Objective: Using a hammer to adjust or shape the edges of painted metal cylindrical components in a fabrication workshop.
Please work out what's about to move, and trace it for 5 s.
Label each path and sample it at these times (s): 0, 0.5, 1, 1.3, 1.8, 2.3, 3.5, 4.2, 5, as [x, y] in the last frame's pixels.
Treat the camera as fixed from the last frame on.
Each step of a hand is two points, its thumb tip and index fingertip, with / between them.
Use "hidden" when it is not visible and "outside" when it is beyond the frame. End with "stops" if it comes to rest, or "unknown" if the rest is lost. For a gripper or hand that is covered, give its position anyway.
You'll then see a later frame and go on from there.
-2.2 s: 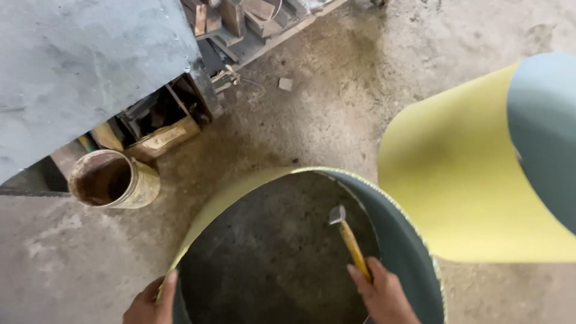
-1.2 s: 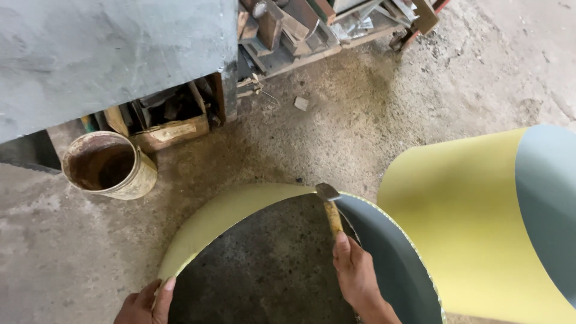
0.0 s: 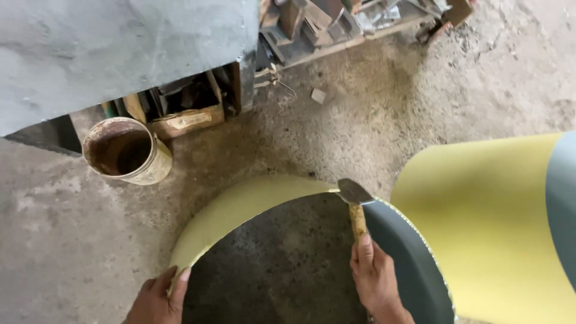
hammer with yellow wooden handle: [357, 215] [353, 217] [352, 229] [350, 228] [334, 228] [349, 230] [326, 231] [321, 227] [302, 232]
right hand: [367, 240]/[357, 264] [360, 246]/[353, 268] [339, 247]/[346, 259] [339, 246]/[347, 264] [332, 251]/[339, 265] [334, 252]/[340, 265] [321, 255]/[332, 269] [316, 255]/[325, 269] [305, 258]/[312, 272]

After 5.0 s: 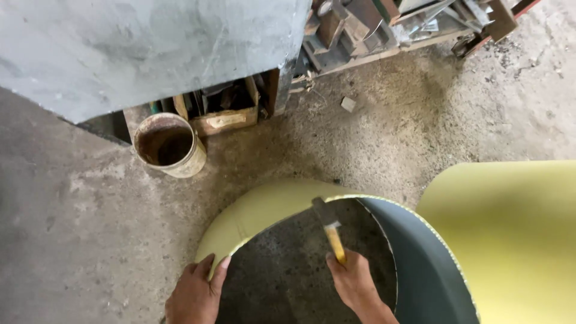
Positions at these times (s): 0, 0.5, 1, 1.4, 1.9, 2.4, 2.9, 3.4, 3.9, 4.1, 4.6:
hammer with yellow wooden handle: [331, 231] [346, 235] [320, 236] [323, 240] [332, 245] [316, 241] [316, 247] [304, 244] [309, 252] [303, 247] [297, 249]
right hand: [332, 257]/[339, 272] [333, 259]/[343, 279] [322, 261]/[329, 271] [322, 265]/[330, 275] [319, 265]/[320, 272] [315, 264]/[324, 276] [309, 269]/[315, 281] [306, 270]/[315, 281] [302, 275]/[308, 285] [302, 271]/[306, 281] [299, 276]/[307, 286]

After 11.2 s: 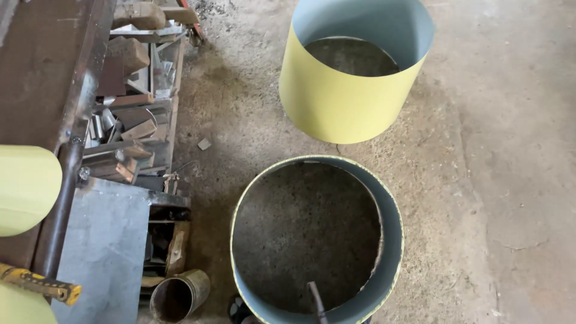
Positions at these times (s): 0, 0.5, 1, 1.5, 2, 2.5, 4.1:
pliers with black and yellow grips: hidden [328, 297] [285, 293] [252, 283] [249, 280] [252, 279] [269, 277]

